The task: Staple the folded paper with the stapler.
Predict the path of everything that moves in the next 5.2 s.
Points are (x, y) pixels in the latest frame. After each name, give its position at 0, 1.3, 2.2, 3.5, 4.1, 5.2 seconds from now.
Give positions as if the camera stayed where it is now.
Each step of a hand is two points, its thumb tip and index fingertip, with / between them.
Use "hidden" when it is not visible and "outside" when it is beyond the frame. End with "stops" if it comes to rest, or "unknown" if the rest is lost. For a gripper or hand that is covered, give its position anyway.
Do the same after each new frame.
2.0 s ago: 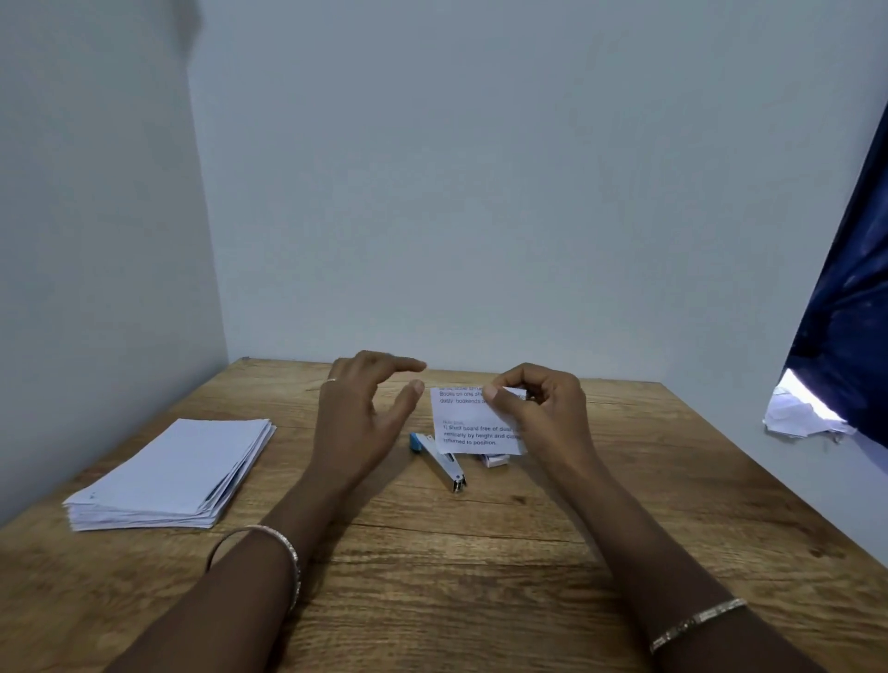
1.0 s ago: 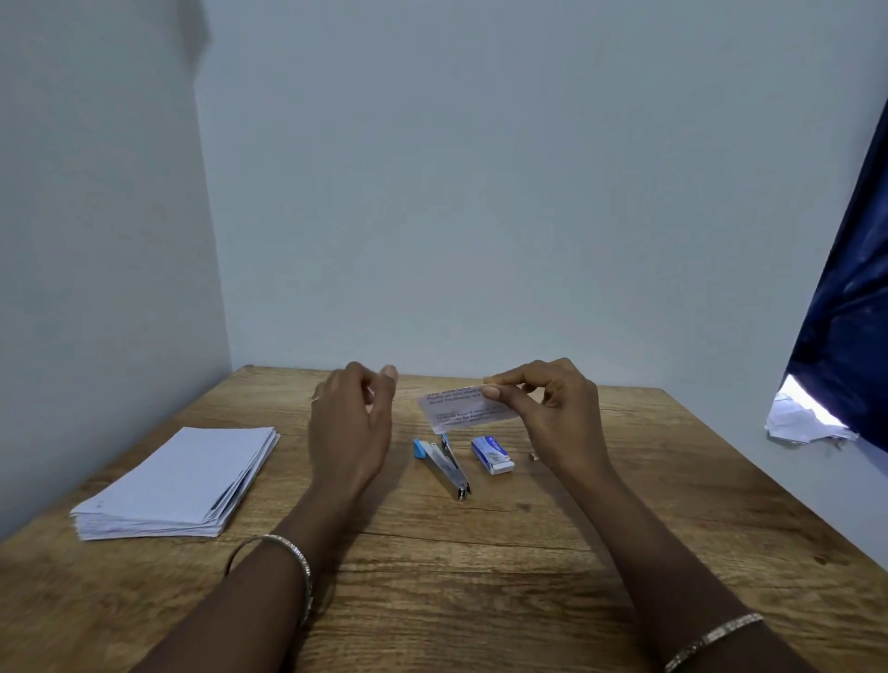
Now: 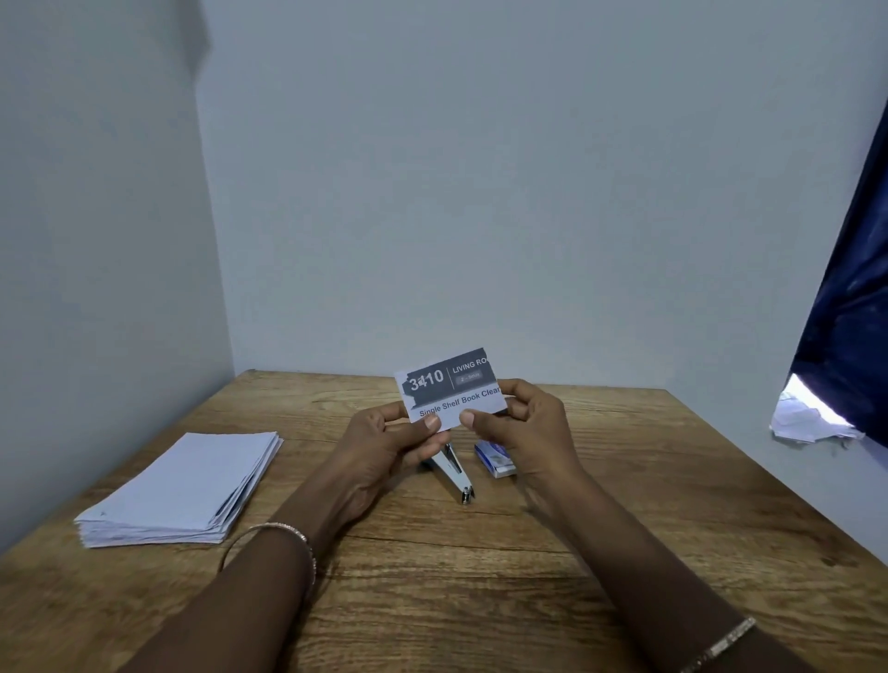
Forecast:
folded printed paper: (450, 390) (404, 368) (438, 383) (434, 379) (443, 381) (433, 381)
small metal stapler with blue tip: (451, 472) (451, 424) (467, 430) (475, 420) (482, 423) (486, 418)
left hand: (439, 421)/(440, 410) (409, 396)/(414, 389) (435, 407)/(441, 393) (429, 403)/(438, 394) (439, 408)/(446, 396) (429, 406)/(436, 395)
right hand: (461, 421)/(477, 391) (445, 424)/(441, 407) (458, 425)/(455, 413) (466, 412)/(460, 404) (473, 417)/(473, 406) (476, 411)/(473, 402)

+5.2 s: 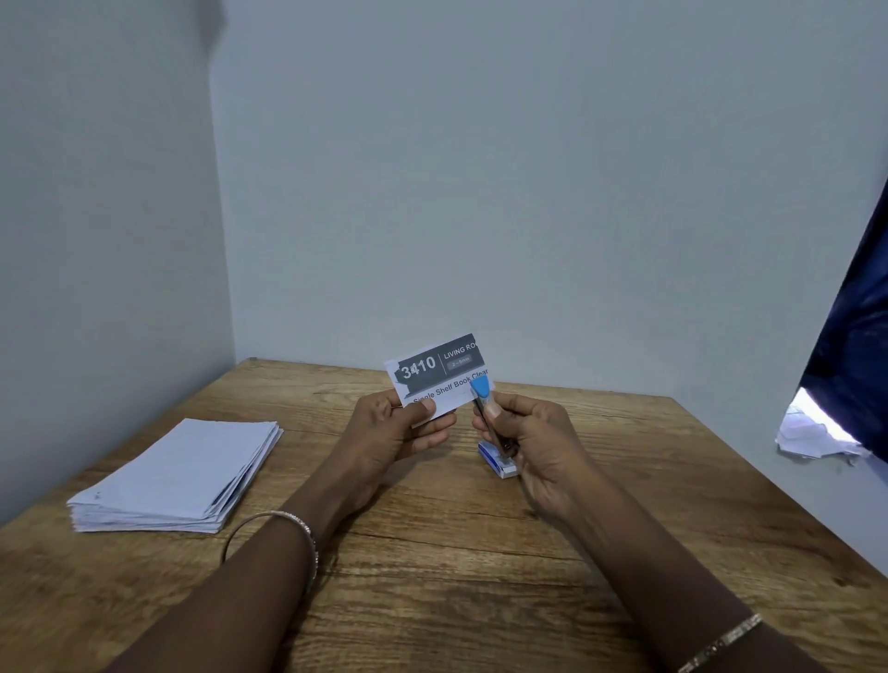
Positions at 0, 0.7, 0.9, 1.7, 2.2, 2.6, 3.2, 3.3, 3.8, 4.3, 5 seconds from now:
folded printed paper: (440, 377) (432, 374) (411, 364) (432, 380) (447, 409) (438, 425) (442, 424) (441, 423) (440, 421) (378, 436) (387, 466)
small metal stapler with blue tip: (493, 418) (493, 423) (460, 426) (463, 476) (463, 476) (463, 476) (463, 476) (463, 476) (463, 476) hidden hidden
left hand: (435, 403)/(442, 392) (426, 398)/(433, 389) (410, 389)/(415, 384) (422, 398)/(381, 356) (431, 374)/(430, 375) (451, 410)/(448, 407) (439, 398)/(443, 411) (447, 400)/(445, 408) (437, 390)/(441, 407) (326, 348)/(358, 372) (332, 357)/(371, 380)
right hand: (481, 410)/(478, 400) (478, 410)/(480, 403) (456, 432)/(473, 396) (475, 415)/(480, 376) (471, 397)/(464, 389) (459, 412)/(468, 402) (478, 396)/(464, 404) (473, 397)/(464, 401) (476, 400)/(465, 397) (394, 443)/(392, 439) (391, 453)/(406, 470)

